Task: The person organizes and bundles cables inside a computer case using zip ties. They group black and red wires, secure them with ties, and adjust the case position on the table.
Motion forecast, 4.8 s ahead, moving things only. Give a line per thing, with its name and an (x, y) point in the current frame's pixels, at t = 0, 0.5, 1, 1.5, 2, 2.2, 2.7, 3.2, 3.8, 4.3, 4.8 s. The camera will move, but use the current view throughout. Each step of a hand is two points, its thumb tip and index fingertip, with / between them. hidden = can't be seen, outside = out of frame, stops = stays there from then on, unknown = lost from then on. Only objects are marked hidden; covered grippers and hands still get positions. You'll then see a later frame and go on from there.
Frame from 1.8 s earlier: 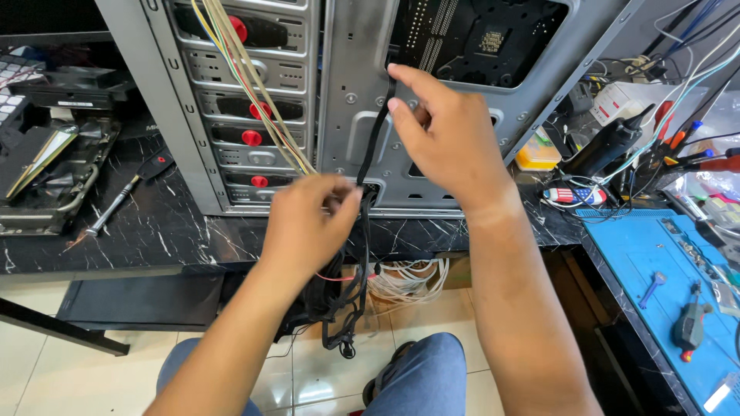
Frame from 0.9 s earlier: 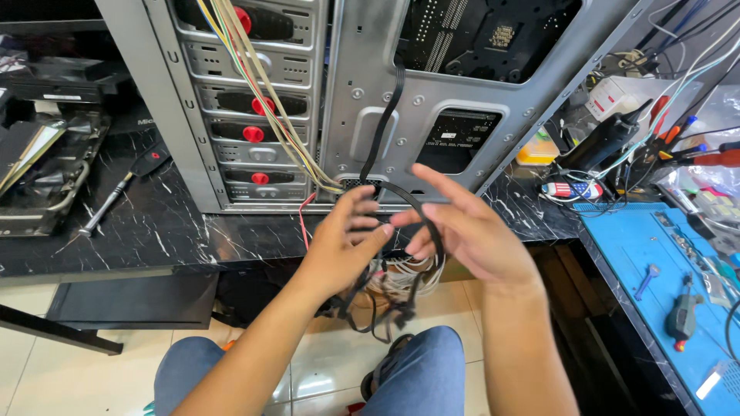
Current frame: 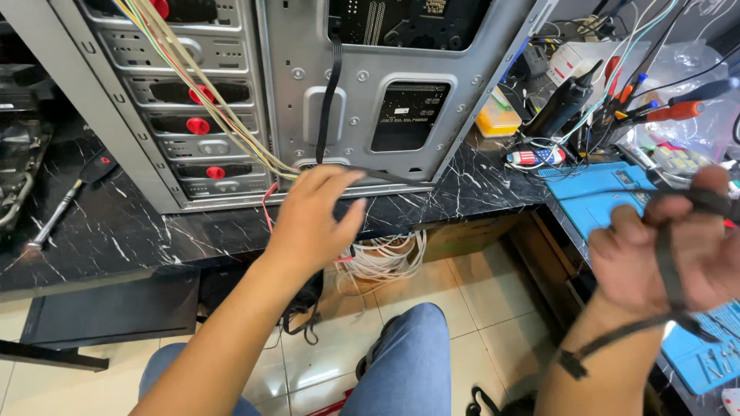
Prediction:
flat black power cable with split connector: (665, 237) (489, 190) (421, 230) (427, 256) (324, 241) (334, 233) (347, 204) (436, 223) (582, 255) (393, 279) (368, 276)
thick black 24-pin power cable: (297, 272) (297, 272) (304, 229) (309, 199) (299, 210) (299, 210) (305, 223) (305, 211) (304, 199) (290, 202) (290, 236)
left hand: (361, 208)/(363, 179) (429, 203)/(460, 189) (320, 222)/(318, 201) (325, 245)/(318, 254) (329, 257)/(345, 261) (282, 255)/(297, 266) (313, 278)/(326, 260) (415, 170)/(425, 187) (309, 230)/(297, 185) (302, 224)/(301, 188) (362, 301)/(369, 277)
right hand: (731, 249)/(709, 180) (518, 171)/(504, 157) (565, 236)/(558, 227) (424, 338)/(419, 298) (327, 226)/(318, 216) (349, 169)/(341, 169) (396, 165)/(399, 168) (376, 144)/(447, 50) (565, 261)/(517, 276) (396, 347)/(368, 305) (385, 307)/(371, 306)

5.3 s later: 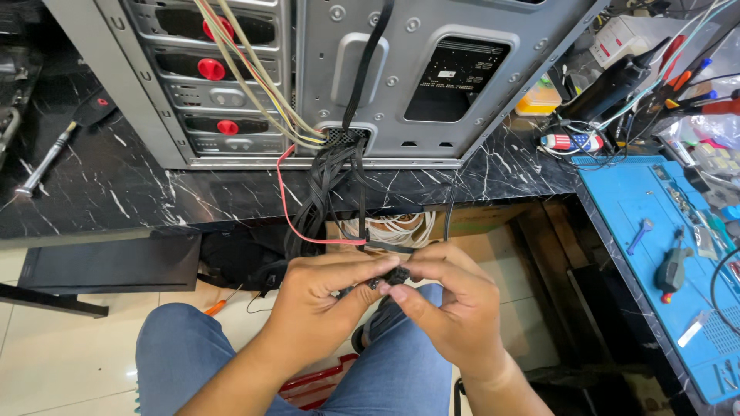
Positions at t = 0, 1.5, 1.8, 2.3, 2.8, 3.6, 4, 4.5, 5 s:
flat black power cable with split connector: (399, 266) (457, 248) (465, 246) (477, 212) (501, 174) (456, 129) (445, 119) (429, 127) (433, 96)
left hand: (388, 291)/(397, 269) (455, 264)/(457, 253) (462, 272)/(470, 251) (469, 202)/(448, 155) (437, 206)/(434, 203) (420, 201)/(422, 187) (415, 206)/(417, 167) (433, 35)/outside (413, 34)/outside
right hand: (396, 294)/(401, 274) (484, 244)/(467, 238) (476, 232)/(452, 221) (493, 237)/(478, 229) (724, 105)/(722, 143) outside outside outside outside

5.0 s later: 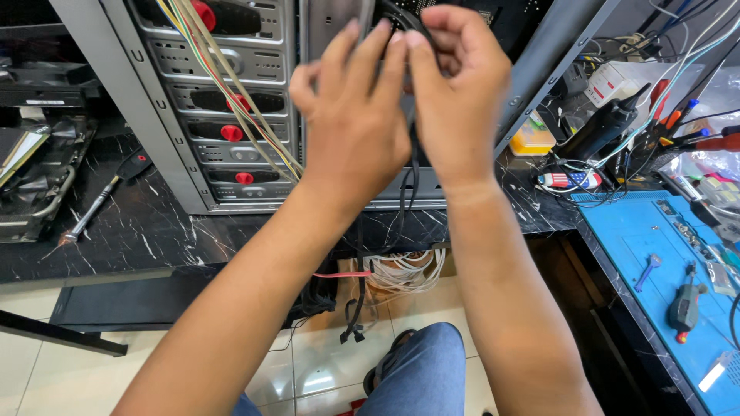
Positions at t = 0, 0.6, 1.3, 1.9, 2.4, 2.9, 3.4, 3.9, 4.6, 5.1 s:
flat black power cable with split connector: (412, 156) (388, 117) (356, 161) (372, 154) (346, 146) (354, 136) (358, 152) (362, 145) (332, 178) (362, 183)
left hand: (392, 108)/(399, 46) (413, 137)/(417, 127) (417, 10)/(421, 20) (358, 175)/(342, 157) (347, 206)/(351, 203) (354, 206)/(356, 209) (362, 214)/(338, 230) (366, 197)/(370, 201) (340, 224)/(349, 221) (351, 253)/(350, 256)
right hand: (411, 43)/(417, 29) (384, 33)/(389, 6) (355, 126)/(385, 101) (368, 97)/(379, 78) (350, 83)/(384, 62) (370, 72)/(389, 53) (371, 78)/(376, 53) (370, 65)/(382, 67) (355, 197)/(350, 199) (340, 238)/(312, 244)

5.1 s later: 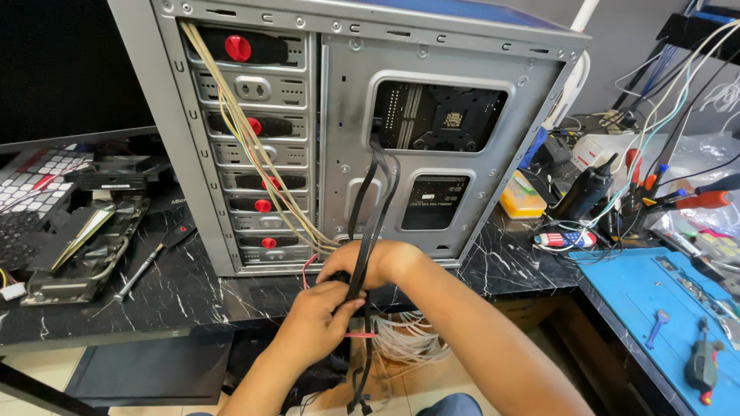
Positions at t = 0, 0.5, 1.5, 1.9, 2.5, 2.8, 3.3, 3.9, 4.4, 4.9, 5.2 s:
flat black power cable with split connector: (368, 245) (366, 249) (347, 241) (360, 237) (371, 232) (350, 237) (331, 226) (339, 235) (331, 231) (327, 229) (330, 235)
thick black 24-pin power cable: hidden hidden (352, 284) (356, 266) (349, 245) (367, 252) (349, 257) (343, 268) (354, 246) (340, 271) (346, 270)
left hand: (359, 307)/(359, 311) (356, 315)/(360, 311) (339, 300)/(340, 297) (343, 299)/(343, 285) (374, 288)/(345, 261) (365, 263)/(363, 260) (334, 257)/(339, 254) (330, 287)/(331, 288) (319, 280)/(328, 280) (326, 271)/(335, 268) (332, 273)/(341, 272)
right hand: (350, 295)/(325, 301) (346, 291)/(340, 285) (361, 269)/(353, 265) (371, 265)/(362, 250) (376, 261)/(373, 254) (358, 271)/(360, 253) (369, 273)/(340, 254) (358, 268)/(349, 256) (368, 247)/(362, 233) (357, 274)/(323, 254) (356, 286)/(334, 271)

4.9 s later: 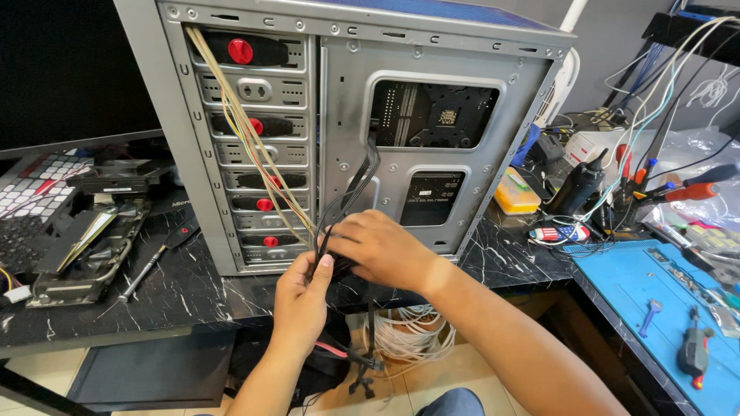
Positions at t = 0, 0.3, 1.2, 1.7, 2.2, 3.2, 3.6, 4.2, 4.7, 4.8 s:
flat black power cable with split connector: (330, 225) (331, 231) (322, 226) (325, 225) (317, 216) (327, 217) (324, 220) (343, 232) (321, 218) (316, 219)
thick black 24-pin power cable: (343, 263) (350, 263) (400, 208) (415, 229) (429, 288) (410, 230) (407, 232) (382, 230) (471, 256) (477, 265)
left hand: (329, 265)/(338, 263) (335, 268)/(344, 266) (317, 266)/(332, 268) (322, 268)/(332, 267) (314, 254)/(319, 246) (335, 254)/(324, 250) (332, 256)/(323, 248) (347, 275)/(341, 270) (315, 260)/(306, 253) (310, 253)/(300, 246)
right hand: (359, 269)/(326, 250) (359, 281)/(337, 266) (410, 217)/(412, 209) (431, 202)/(437, 188) (445, 317)/(417, 278) (405, 247)/(403, 243) (386, 261)/(394, 249) (368, 253)/(368, 249) (466, 233)/(471, 240) (487, 253)/(490, 258)

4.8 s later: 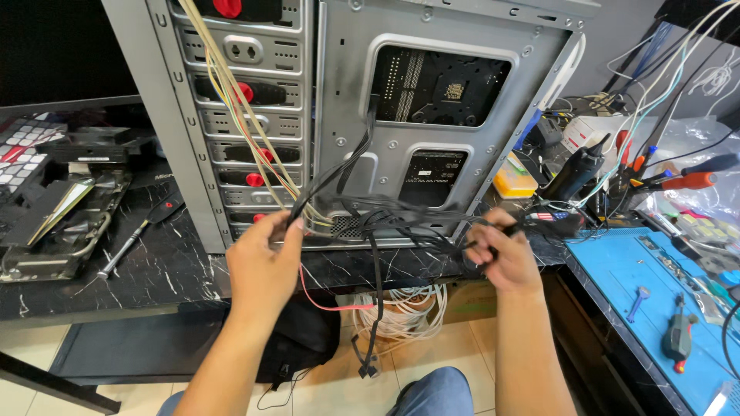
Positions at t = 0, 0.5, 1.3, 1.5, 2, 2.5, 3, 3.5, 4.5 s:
flat black power cable with split connector: (310, 194) (321, 206) stops
thick black 24-pin power cable: (474, 245) (476, 275) (494, 298) (496, 314) (456, 304) (519, 291) (504, 269) (515, 242) (432, 210)
black power cable with 8-pin connector: hidden (448, 341) (398, 339) (418, 331) (400, 307) (253, 276) (368, 366) (406, 312) (406, 312)
left hand: (302, 229)/(292, 222) (354, 273)/(355, 300) (406, 355)/(408, 322) (425, 359)/(431, 326) (401, 300)/(395, 261) (197, 249)/(216, 210) outside (412, 414)/(423, 405) (451, 232)/(456, 233)
right hand: (485, 233)/(487, 238) (497, 314)/(487, 305) (513, 278)/(501, 267) (501, 320)/(481, 307) (416, 300)/(409, 277) (602, 250)/(563, 253) (592, 221)/(537, 247) (566, 203)/(537, 214) (411, 158)/(411, 161)

